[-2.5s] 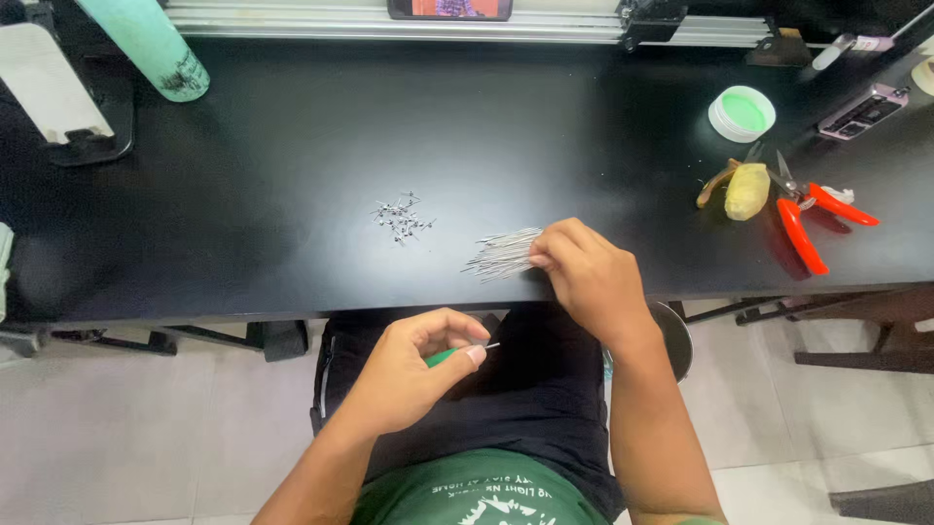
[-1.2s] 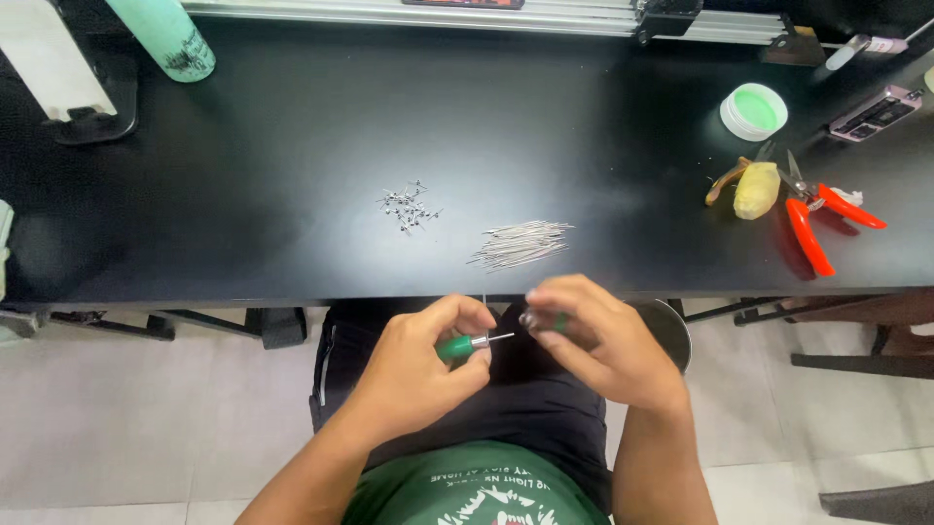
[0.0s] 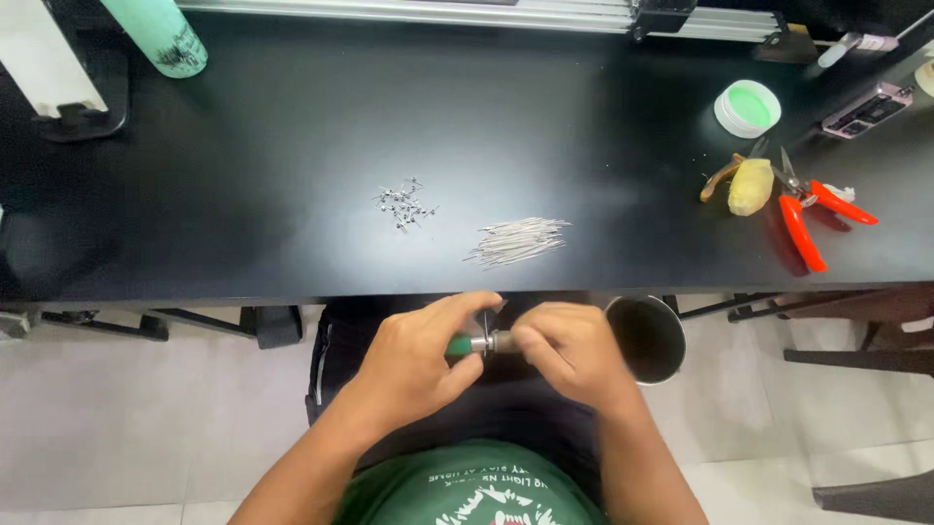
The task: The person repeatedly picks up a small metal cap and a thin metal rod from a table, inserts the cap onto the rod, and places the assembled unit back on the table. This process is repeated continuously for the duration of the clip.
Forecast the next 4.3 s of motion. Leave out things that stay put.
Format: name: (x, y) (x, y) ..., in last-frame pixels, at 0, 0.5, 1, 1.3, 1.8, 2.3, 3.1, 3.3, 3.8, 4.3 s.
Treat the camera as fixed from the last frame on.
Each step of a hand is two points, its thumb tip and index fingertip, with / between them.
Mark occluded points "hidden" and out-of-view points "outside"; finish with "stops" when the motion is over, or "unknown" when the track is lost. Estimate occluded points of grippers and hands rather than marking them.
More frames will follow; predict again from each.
green-handled winding rod tool: (467, 344) (473, 348) (466, 343) (431, 294) (417, 302) (476, 352) (466, 336) (464, 347) stops
green and metal winding cap: (505, 341) (509, 343) (505, 340) (575, 271) hidden hidden (512, 329) (503, 344) (508, 342) (511, 338)
thin metal wire: (486, 327) (491, 346) (491, 340) hidden hidden hidden hidden hidden hidden hidden
thin metal wire: hidden hidden hidden hidden hidden (507, 345) (485, 310) (492, 340) (487, 356) (492, 344)
left hand: (471, 349)/(495, 302) (472, 352)/(496, 333) (470, 345)/(489, 298) (449, 303)/(447, 239) (451, 300)/(453, 273) (499, 360)/(513, 335) (482, 349)/(490, 318) (482, 358)/(491, 334) (472, 351)/(480, 342) (477, 349)/(503, 311)
right hand: (512, 322)/(525, 355) (512, 317)/(529, 364) (510, 323)/(505, 358) (558, 289)/(549, 250) (537, 237)/(539, 242) (510, 324)/(519, 327) (533, 333)/(524, 333) (524, 348)/(515, 357) (511, 361)/(505, 340) (515, 339)/(510, 332)

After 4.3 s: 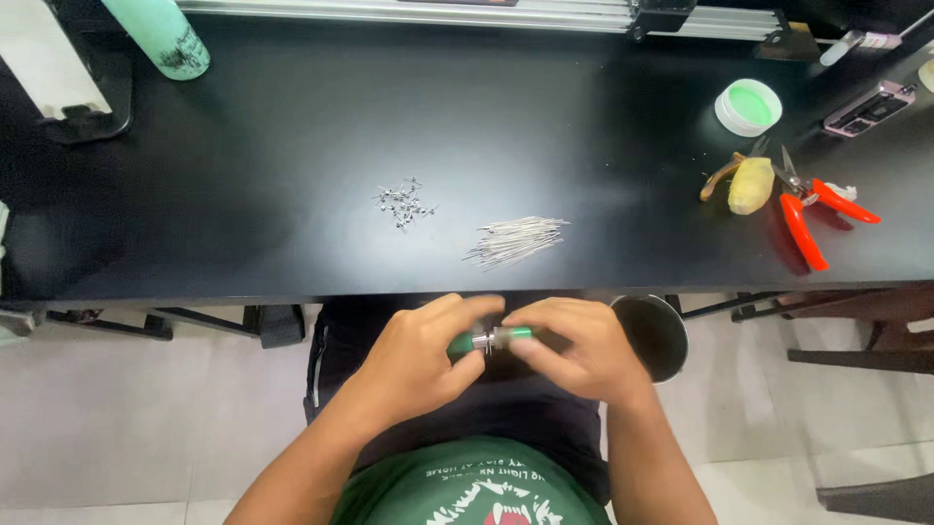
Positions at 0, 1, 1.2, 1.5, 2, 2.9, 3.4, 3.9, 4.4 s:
green-handled winding rod tool: (468, 343) (425, 288) (385, 249) (433, 296) (482, 345) (477, 340) stops
green and metal winding cap: (509, 337) (579, 261) hidden hidden hidden (517, 338) stops
thin metal wire: hidden hidden hidden hidden (512, 342) (508, 321) (494, 344) (496, 345) (502, 331)
left hand: (475, 348)/(501, 310) (446, 297)/(438, 227) (416, 250)/(393, 216) (463, 297)/(468, 265) (502, 358)/(523, 328) (498, 352)/(510, 327) (478, 333)/(494, 325) (482, 334)/(503, 319) (482, 335)/(510, 291)
right hand: (513, 338)/(508, 331) (567, 279)/(558, 250) (548, 259)/(546, 247) (540, 236)/(545, 243) (524, 311)/(531, 318) (540, 343)/(535, 358) (524, 332)/(512, 317) (517, 338)/(513, 331) (525, 309)/(542, 353)

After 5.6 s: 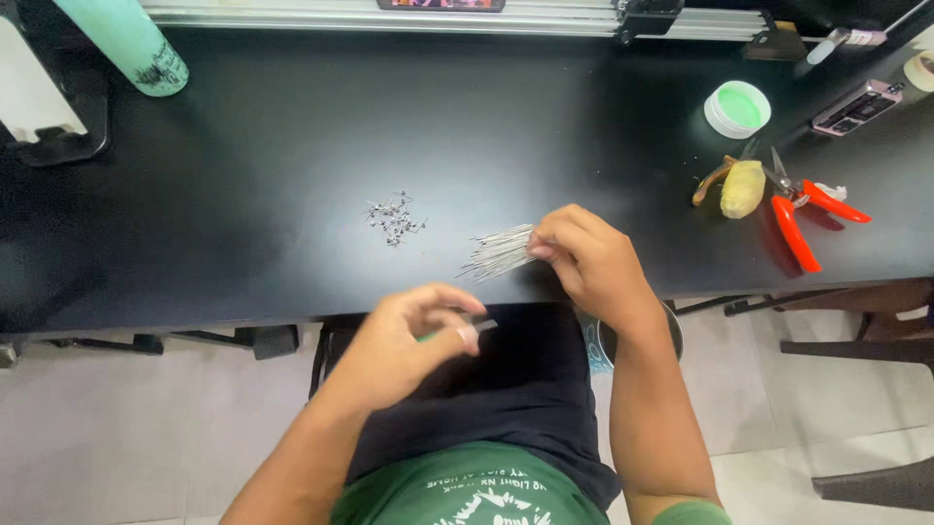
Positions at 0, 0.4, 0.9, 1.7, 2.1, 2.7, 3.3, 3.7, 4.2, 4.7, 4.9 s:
green-handled winding rod tool: (450, 334) (474, 360) (462, 340) (463, 353) (476, 355) (473, 347) (469, 350) (461, 344) (378, 264) (461, 350) (478, 364)
green and metal winding cap: hidden hidden (531, 325) (504, 349) (518, 352) (506, 341) (506, 347) (514, 339) hidden hidden hidden
thin metal wire: hidden (504, 354) (483, 324) (494, 327) (498, 341) (486, 356) (492, 347) (485, 337) hidden hidden hidden
left hand: (472, 336)/(482, 306) (496, 370)/(516, 341) (484, 351)/(485, 322) (482, 363)/(496, 335) (492, 375)/(492, 323) (467, 347)/(484, 343) (471, 354)/(496, 315) (471, 361)/(480, 292) (418, 261)/(392, 226) (485, 358)/(500, 336) (492, 375)/(510, 348)
right hand: (530, 242)/(536, 250) (512, 327)/(521, 331) (532, 337)/(522, 318) (522, 359)/(513, 373) (531, 319)/(535, 376) (512, 340)/(503, 327) (512, 328)/(514, 356) (520, 341)/(507, 326) (528, 259)/(530, 256) (530, 284)/(534, 291) (521, 328)/(524, 333)

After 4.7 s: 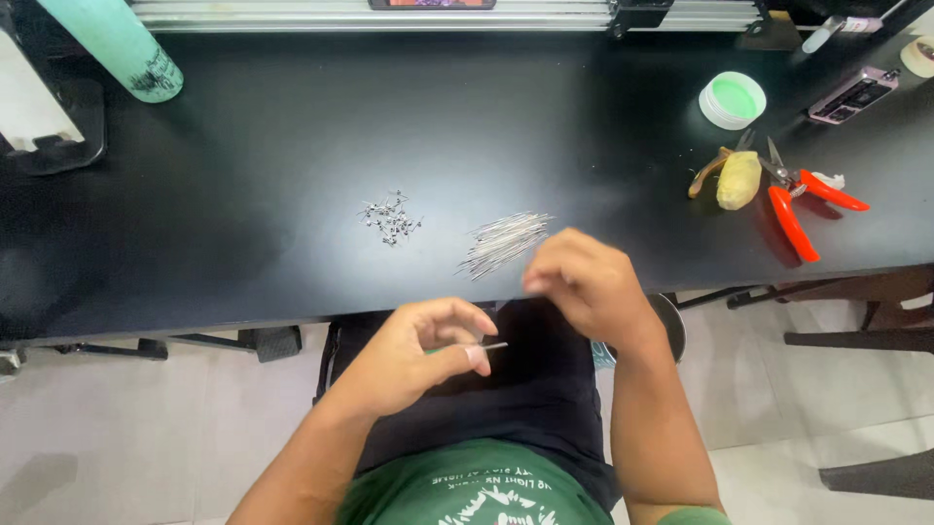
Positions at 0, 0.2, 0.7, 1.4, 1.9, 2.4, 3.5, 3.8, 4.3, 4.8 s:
green-handled winding rod tool: (455, 347) (472, 360) (464, 349) (472, 351) (470, 345) (472, 345) (372, 262) (418, 316) (468, 355) (457, 334)
green and metal winding cap: hidden hidden (538, 309) (510, 346) (506, 341) (506, 341) hidden hidden hidden (529, 319)
thin metal wire: hidden (504, 350) (487, 336) (495, 332) (488, 325) (490, 343) hidden hidden hidden hidden
thin metal wire: hidden hidden hidden hidden hidden hidden hidden hidden (504, 337) (478, 319)
left hand: (479, 354)/(495, 332) (486, 371)/(504, 344) (481, 362)/(495, 331) (485, 363)/(483, 326) (475, 344)/(500, 300) (471, 352)/(498, 324) (412, 257)/(377, 202) (450, 314)/(447, 267) (488, 364)/(509, 332) (474, 345)/(478, 316)
right hand: (523, 280)/(527, 286) (514, 323)/(518, 329) (542, 320)/(515, 290) (521, 337)/(516, 345) (517, 328)/(514, 346) (516, 316)/(517, 355) (527, 256)/(525, 247) (519, 243)/(522, 244) (517, 308)/(520, 310) (529, 332)/(521, 311)

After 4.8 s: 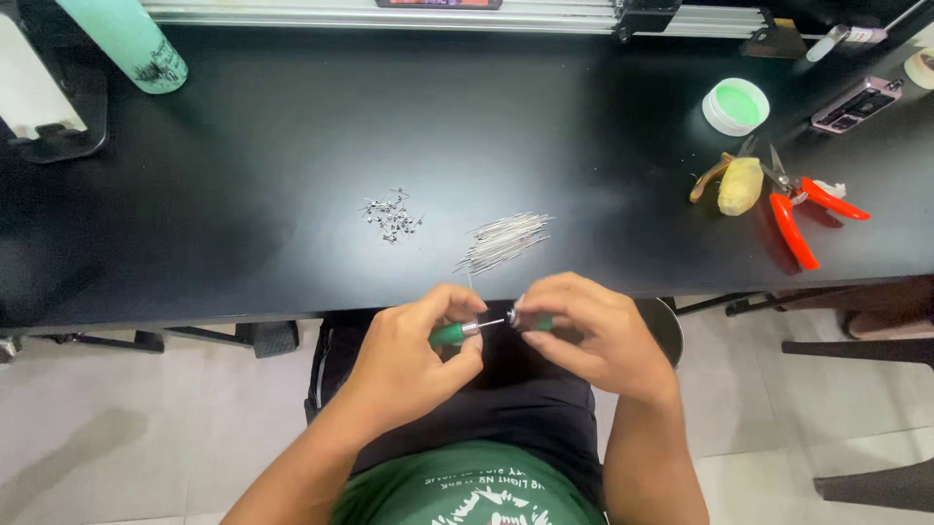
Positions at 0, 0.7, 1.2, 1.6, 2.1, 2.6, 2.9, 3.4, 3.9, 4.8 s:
green-handled winding rod tool: (455, 332) (463, 341) (461, 340) (463, 341) (464, 347) (420, 287) (368, 255) (450, 338) (466, 358) (459, 341)
green and metal winding cap: (528, 319) (505, 338) (502, 337) (498, 338) (499, 347) (567, 259) hidden hidden hidden (499, 337)
thin metal wire: (477, 318) (488, 324) (480, 323) (482, 324) (485, 348) hidden hidden hidden hidden hidden
thin metal wire: hidden hidden hidden hidden hidden hidden hidden hidden (497, 354) (484, 325)
left hand: (472, 344)/(477, 315) (479, 352)/(474, 321) (466, 333)/(486, 302) (465, 338)/(489, 306) (464, 349)/(490, 308) (439, 298)/(427, 221) (407, 248)/(380, 216) (481, 342)/(493, 315) (489, 367)/(506, 355) (478, 351)/(485, 320)
right hand: (527, 332)/(520, 311) (512, 329)/(512, 335) (504, 330)/(499, 331) (503, 322)/(501, 341) (506, 321)/(520, 372) (550, 271)/(551, 229) (521, 251)/(521, 247) (523, 261)/(532, 264) (503, 335)/(509, 334) (525, 341)/(517, 357)

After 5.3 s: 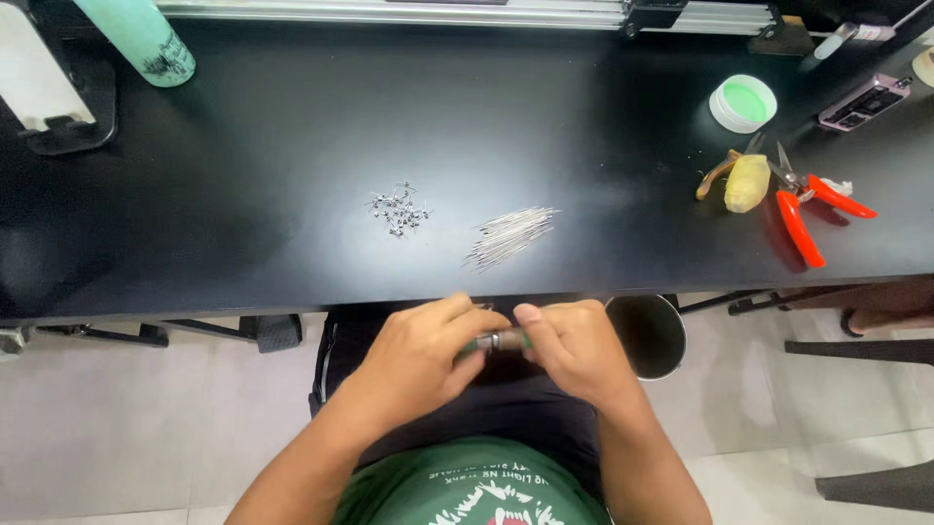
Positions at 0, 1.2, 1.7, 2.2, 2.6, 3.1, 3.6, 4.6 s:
green-handled winding rod tool: (476, 343) (469, 343) (426, 293) (407, 297) (476, 347) (465, 343) (455, 329) (466, 334)
green and metal winding cap: (512, 340) (507, 340) (576, 250) (563, 264) (551, 277) (536, 295) (526, 319) (506, 330)
thin metal wire: hidden hidden hidden hidden (505, 338) (503, 310) (477, 316) (488, 353)
left hand: (479, 343)/(497, 324) (472, 347)/(495, 302) (445, 304)/(440, 218) (442, 291)/(438, 257) (488, 356)/(505, 330) (486, 350)/(499, 331) (477, 338)/(476, 313) (471, 342)/(493, 310)
right hand: (525, 301)/(530, 356) (513, 316)/(517, 360) (562, 262)/(556, 229) (526, 237)/(527, 236) (509, 323)/(515, 330) (527, 311)/(508, 283) (525, 326)/(521, 319) (512, 333)/(505, 328)

